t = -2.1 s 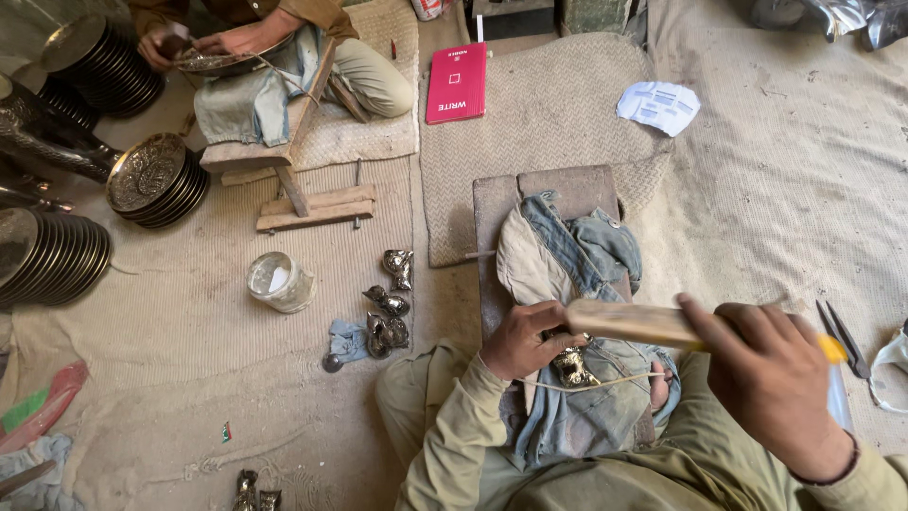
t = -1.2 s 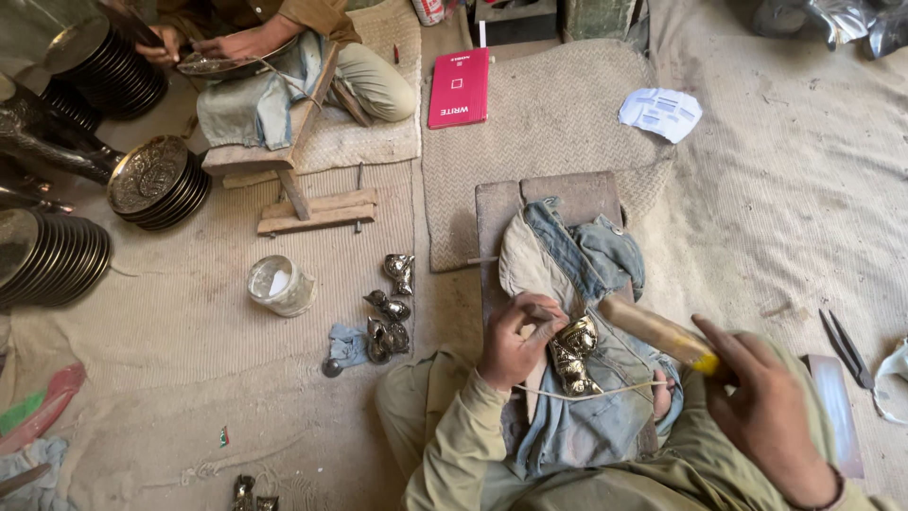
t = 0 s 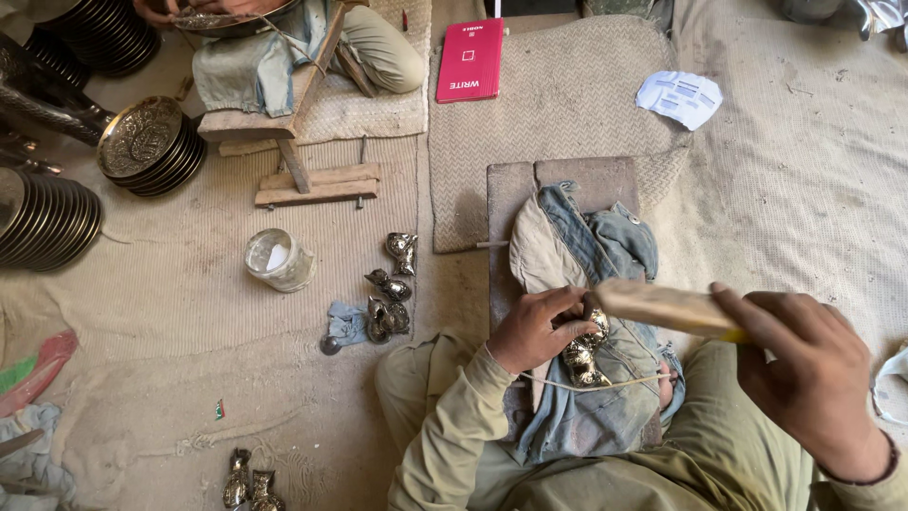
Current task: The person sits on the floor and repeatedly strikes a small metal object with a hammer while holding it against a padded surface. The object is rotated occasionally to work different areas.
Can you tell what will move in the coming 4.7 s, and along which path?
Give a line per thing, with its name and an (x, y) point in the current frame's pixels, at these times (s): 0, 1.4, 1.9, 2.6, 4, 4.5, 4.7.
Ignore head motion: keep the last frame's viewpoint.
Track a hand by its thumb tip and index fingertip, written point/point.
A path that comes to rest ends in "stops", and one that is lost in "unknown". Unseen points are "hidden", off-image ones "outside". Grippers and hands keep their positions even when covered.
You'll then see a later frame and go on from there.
wooden mallet stick with yellow tape: (681, 311) (692, 291) (687, 289) (670, 297) (636, 246) stops
small metal chisel: (585, 304) (589, 301) (588, 299) (589, 291) (582, 283) stops
left hand: (597, 328)/(591, 299) (598, 328)/(595, 302) (597, 328)/(595, 298) (596, 325)/(590, 300) (596, 310)/(586, 286) stops
right hand: (751, 337)/(718, 286) (742, 320)/(726, 264) (737, 324)/(727, 273) (737, 324)/(703, 282) (685, 271)/(669, 248) (688, 267)/(666, 238) (679, 263)/(664, 243)

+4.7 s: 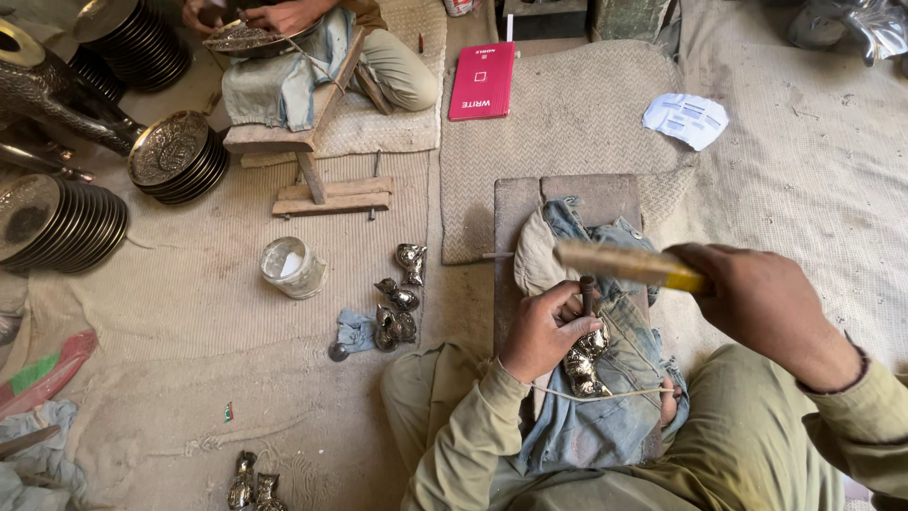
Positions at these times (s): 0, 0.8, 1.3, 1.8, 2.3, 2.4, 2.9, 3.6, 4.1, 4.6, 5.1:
wooden mallet stick with yellow tape: (638, 265) (635, 267) (633, 272) (642, 250) (642, 252) (629, 272) (631, 282) (660, 266) (658, 266) (690, 242) (651, 270)
small metal chisel: (589, 294) (587, 294) (587, 297) (583, 294) (583, 297) (583, 298) (584, 303) (608, 286) stops
left hand: (601, 322)/(595, 297) (600, 323)/(596, 298) (599, 322)/(593, 299) (597, 321)/(593, 295) (598, 322)/(593, 299) (597, 324)/(591, 301) (595, 327)/(585, 306) (615, 314)/(611, 281) stops
right hand: (684, 278)/(670, 257) (690, 283)/(669, 264) (689, 280)/(670, 257) (690, 277)/(675, 246) (687, 279)/(671, 251) (684, 284)/(664, 259) (700, 289)/(673, 266) (687, 300)/(691, 284) (701, 290)/(696, 269) (690, 283)/(700, 261) (696, 294)/(687, 274)

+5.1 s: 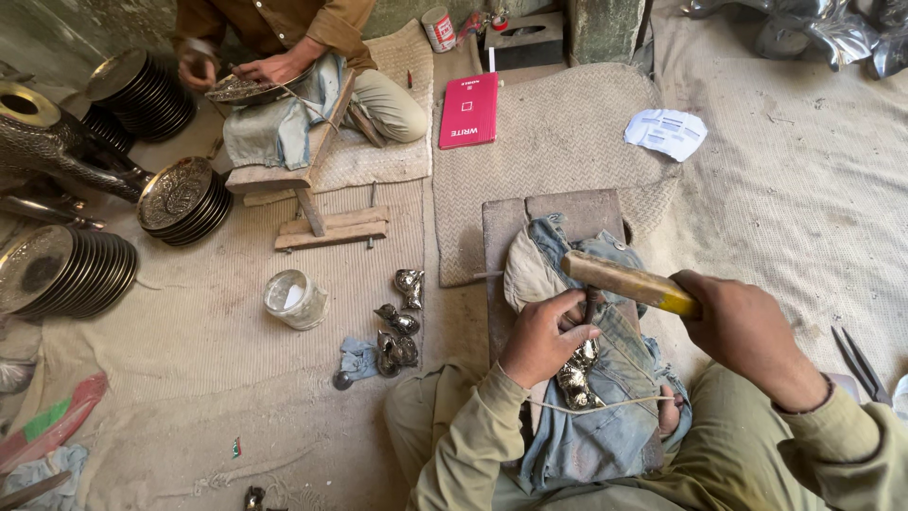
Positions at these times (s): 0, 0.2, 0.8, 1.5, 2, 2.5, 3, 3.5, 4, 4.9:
wooden mallet stick with yellow tape: (634, 285) (633, 287) (641, 291) (643, 280) (652, 264) (640, 282) (650, 268) (642, 285) (638, 287) (614, 307)
small metal chisel: (592, 305) (591, 307) (588, 305) (598, 296) (598, 298) (595, 299) (596, 300) (598, 301) (581, 304) (560, 354)
left hand: (599, 333)/(596, 297) (601, 332)/(598, 298) (596, 328)/(595, 298) (605, 326)/(595, 289) (603, 329)/(593, 288) (602, 328)/(593, 290) (602, 330)/(595, 293) (602, 332)/(595, 292) (593, 329)/(585, 301) (565, 362)/(564, 347)
right hand: (679, 306)/(669, 288) (679, 310)/(669, 291) (692, 312)/(681, 295) (676, 306)/(676, 287) (673, 306)/(675, 285) (675, 308)/(670, 285) (674, 307)/(676, 288) (670, 314)/(670, 290) (636, 331)/(643, 314) (591, 367)/(598, 341)

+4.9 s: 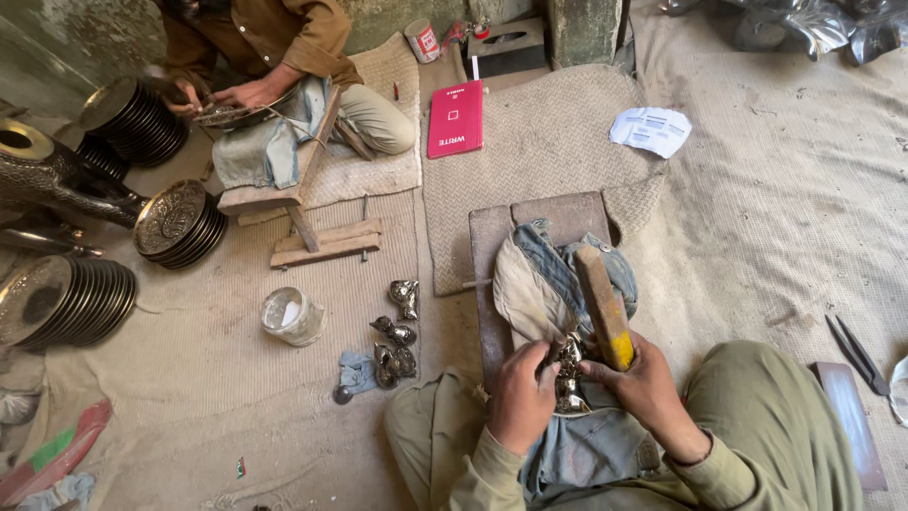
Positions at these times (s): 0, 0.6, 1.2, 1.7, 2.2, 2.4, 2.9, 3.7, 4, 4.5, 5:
wooden mallet stick with yellow tape: (604, 307) (637, 285) (643, 285) (654, 265) (648, 277) (639, 289) (637, 263) (624, 260) (633, 239) (617, 272) (628, 256)
small metal chisel: (550, 356) (577, 301) (581, 299) (582, 300) (583, 302) (583, 303) (573, 294) (577, 293) (576, 292) (578, 296) (579, 298)
left hand: (556, 365)/(554, 350) (587, 332)/(577, 301) (589, 332)/(579, 298) (590, 333)/(580, 294) (590, 335)/(582, 299) (590, 335)/(581, 300) (586, 323)/(573, 294) (587, 321)/(580, 287) (586, 323)/(576, 286) (588, 324)/(580, 292) (588, 327)/(581, 298)
right hand: (584, 368)/(591, 341) (655, 335)/(654, 285) (695, 311)/(662, 272) (694, 308)/(676, 255) (692, 317)/(662, 271) (692, 325)/(655, 277) (649, 312)/(661, 287) (658, 287)/(656, 264) (655, 285)/(660, 260) (654, 295)/(652, 272) (658, 296)/(654, 276)

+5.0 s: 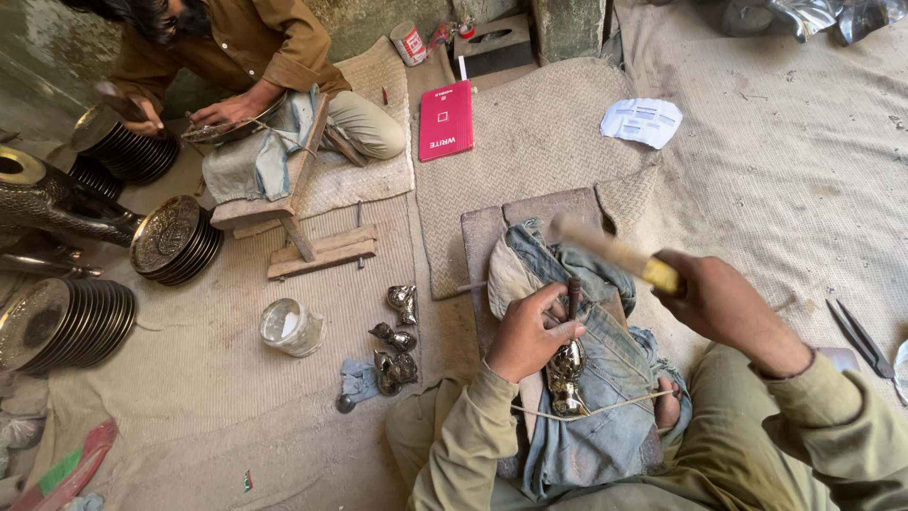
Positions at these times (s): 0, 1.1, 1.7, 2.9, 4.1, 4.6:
wooden mallet stick with yellow tape: (620, 254) (639, 302) (624, 288) (621, 297) (631, 295) (653, 287)
small metal chisel: (573, 299) (573, 317) stops
left hand: (584, 327)/(576, 299) (584, 344)/(576, 315) stops
right hand: (652, 293)/(648, 273) (656, 337)/(663, 318) (671, 310)/(665, 289) (678, 313)/(664, 289) (685, 320)/(671, 291) (686, 322)/(685, 291)

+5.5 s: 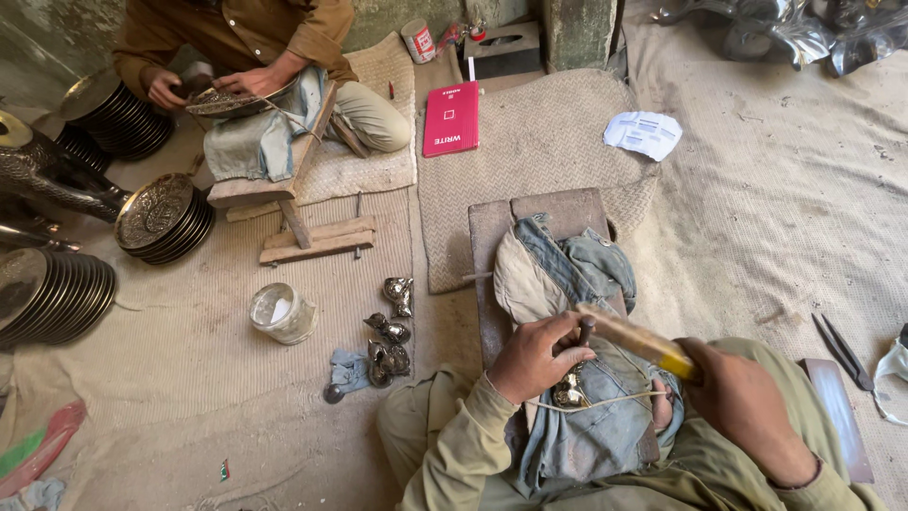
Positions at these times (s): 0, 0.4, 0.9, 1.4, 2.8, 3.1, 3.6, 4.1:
wooden mallet stick with yellow tape: (641, 342) (668, 333) (650, 340) (660, 342) (698, 334) (650, 342) (659, 347) (650, 343)
small metal chisel: (585, 331) (589, 339) (585, 346) (582, 348) (590, 344) (580, 348) stops
right hand: (680, 372)/(676, 346) (703, 367)/(698, 325) (707, 365)/(694, 331) (704, 371)/(698, 331) (699, 358)/(704, 340) (705, 372)/(693, 333) stops

